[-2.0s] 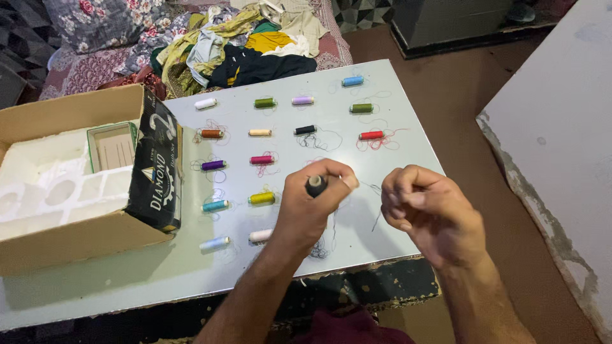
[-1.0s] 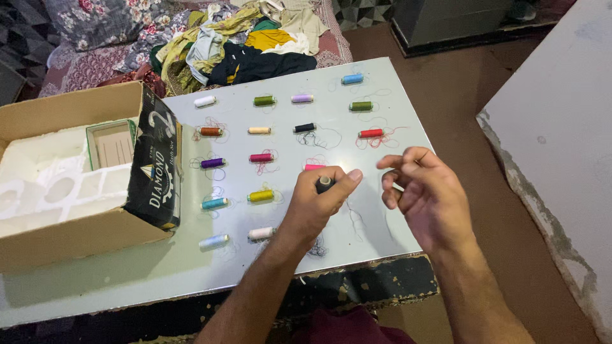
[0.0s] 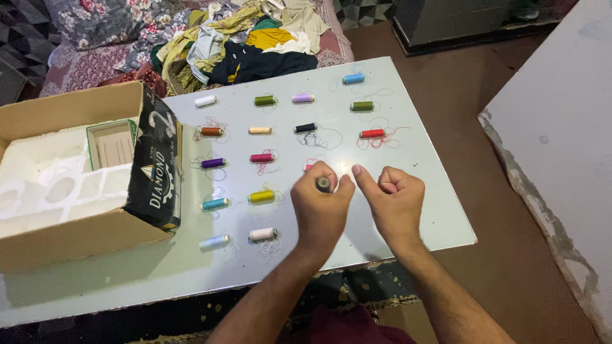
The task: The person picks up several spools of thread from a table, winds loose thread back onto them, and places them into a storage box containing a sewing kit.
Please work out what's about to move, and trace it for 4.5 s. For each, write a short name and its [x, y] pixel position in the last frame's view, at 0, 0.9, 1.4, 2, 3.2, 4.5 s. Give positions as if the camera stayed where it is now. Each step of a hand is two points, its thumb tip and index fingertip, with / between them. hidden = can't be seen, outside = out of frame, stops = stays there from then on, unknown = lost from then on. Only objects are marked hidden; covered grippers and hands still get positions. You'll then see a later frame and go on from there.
black thread spool: [323, 184] [358, 210] [330, 193] [325, 188] [373, 177] [343, 184]
left hand: [347, 176]/[331, 192] [355, 196]/[349, 203] [363, 181]/[343, 205] [360, 175]/[336, 198] [388, 150]/[401, 168] [365, 161]/[375, 163]
right hand: [359, 169]/[392, 200] [360, 183]/[371, 201] [367, 171]/[398, 192] [381, 174]/[399, 190] [456, 166]/[477, 139] [355, 191]/[355, 176]

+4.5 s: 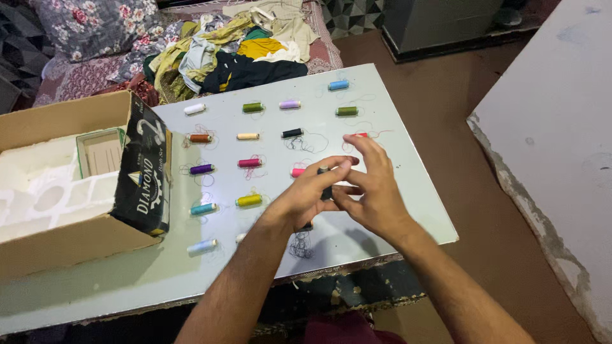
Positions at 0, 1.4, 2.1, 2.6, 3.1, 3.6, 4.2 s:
black thread spool: [325, 185] [288, 130] [236, 107] [240, 104] [344, 144] [264, 106] [316, 142]
left hand: [345, 162]/[357, 164] [300, 129]/[292, 134] [249, 105]/[234, 105] [254, 103]/[240, 105] [363, 148]/[357, 151] [270, 120]/[280, 99] [315, 152]/[319, 135]
right hand: [337, 192]/[336, 177] [430, 171]/[424, 177] [434, 177]/[431, 184] [441, 178]/[443, 182] [365, 163]/[347, 161] [368, 157]/[358, 166] [328, 166]/[316, 138]

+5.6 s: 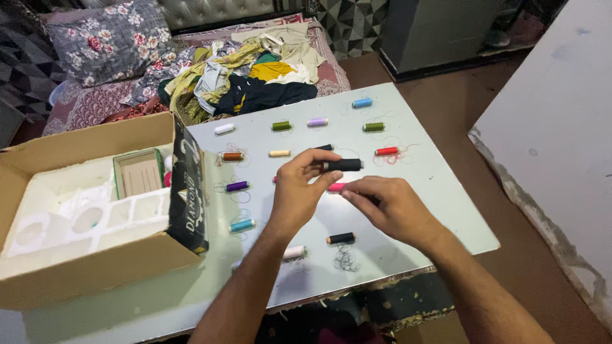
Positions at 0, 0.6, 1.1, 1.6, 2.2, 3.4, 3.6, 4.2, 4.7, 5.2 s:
black thread spool: [343, 165] [333, 169] [366, 161] [384, 169] [385, 173] [366, 178] [367, 179] [366, 174] [311, 175] [337, 162]
left hand: [339, 176]/[336, 159] [331, 179]/[328, 164] [362, 173]/[360, 155] [379, 180]/[376, 164] [380, 182]/[378, 165] [349, 160]/[371, 169] [352, 161]/[381, 169] [371, 173]/[368, 176] [309, 163]/[320, 169] [329, 155]/[348, 145]
right hand: [350, 198]/[346, 192] [339, 209]/[337, 202] [374, 187]/[368, 184] [395, 168]/[385, 158] [397, 164]/[390, 160] [408, 167]/[398, 173] [412, 163]/[403, 173] [376, 177]/[384, 189] [400, 171]/[396, 178] [433, 148]/[416, 149]

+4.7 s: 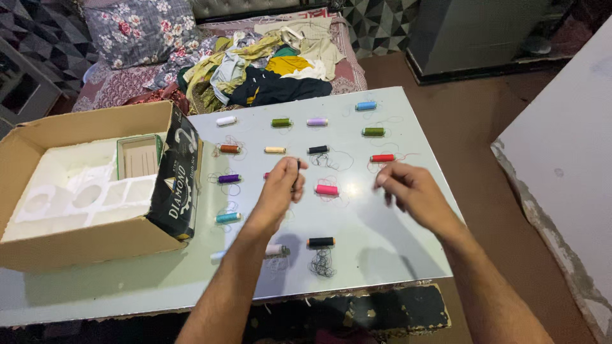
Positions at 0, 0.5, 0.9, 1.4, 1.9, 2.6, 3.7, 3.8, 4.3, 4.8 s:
black thread spool: [295, 174] [319, 164] [354, 167] [432, 172] [451, 179] [284, 182] [35, 194] [21, 188] [61, 154] [70, 164]
left hand: [294, 162]/[306, 169] [308, 157]/[331, 148] [346, 165]/[363, 155] [420, 171]/[436, 164] [445, 190]/[442, 172] [282, 186]/[278, 163] [57, 194]/[54, 182] [39, 192]/[36, 179] outside outside/[1, 158]
right hand: [380, 180]/[377, 187] [418, 161]/[401, 160] [446, 175]/[444, 174] [509, 179]/[506, 180] [471, 182]/[467, 174] [312, 196]/[311, 175] [64, 196]/[68, 182] [54, 189]/[60, 180] [80, 164]/[84, 156] [82, 172]/[91, 169]

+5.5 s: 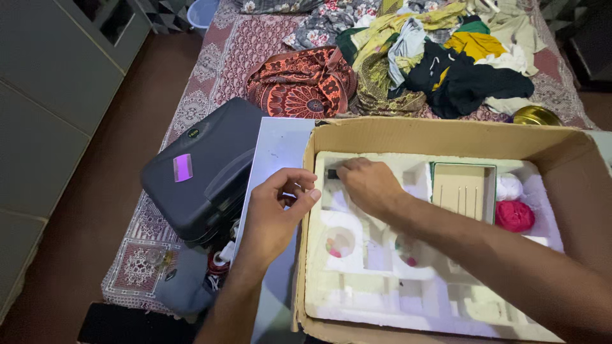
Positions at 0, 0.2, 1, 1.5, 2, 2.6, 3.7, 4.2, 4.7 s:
black thread spool: [335, 174] [337, 172] [335, 176] [343, 186] [343, 186] [336, 173] stops
left hand: [318, 195]/[315, 181] [319, 196]/[318, 181] [311, 196]/[310, 183] [296, 189]/[301, 172] [337, 207]/[341, 187] [324, 202]/[323, 188] [334, 207]/[333, 190] [314, 202]/[319, 190] [308, 228]/[322, 202]
right hand: [350, 183]/[347, 179] [353, 183]/[352, 180] [351, 182]/[348, 174] [404, 163]/[390, 163] [431, 209]/[427, 194] [351, 178]/[354, 179] [344, 178]/[350, 177] [343, 170]/[351, 168] [488, 169]/[433, 195]

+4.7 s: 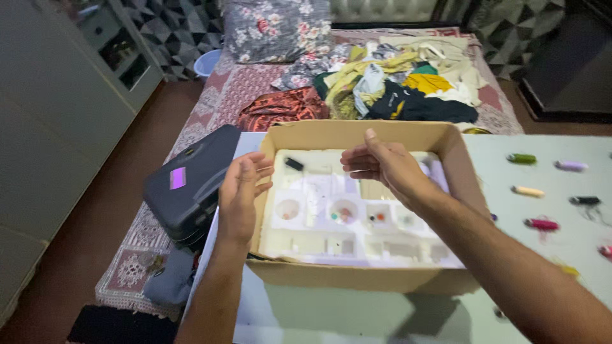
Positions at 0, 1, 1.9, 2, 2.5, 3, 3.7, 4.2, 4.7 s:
left hand: [245, 161]/[262, 157] [543, 217]/[510, 195] outside outside outside outside outside outside outside
right hand: [372, 131]/[347, 157] outside outside outside outside outside outside outside outside

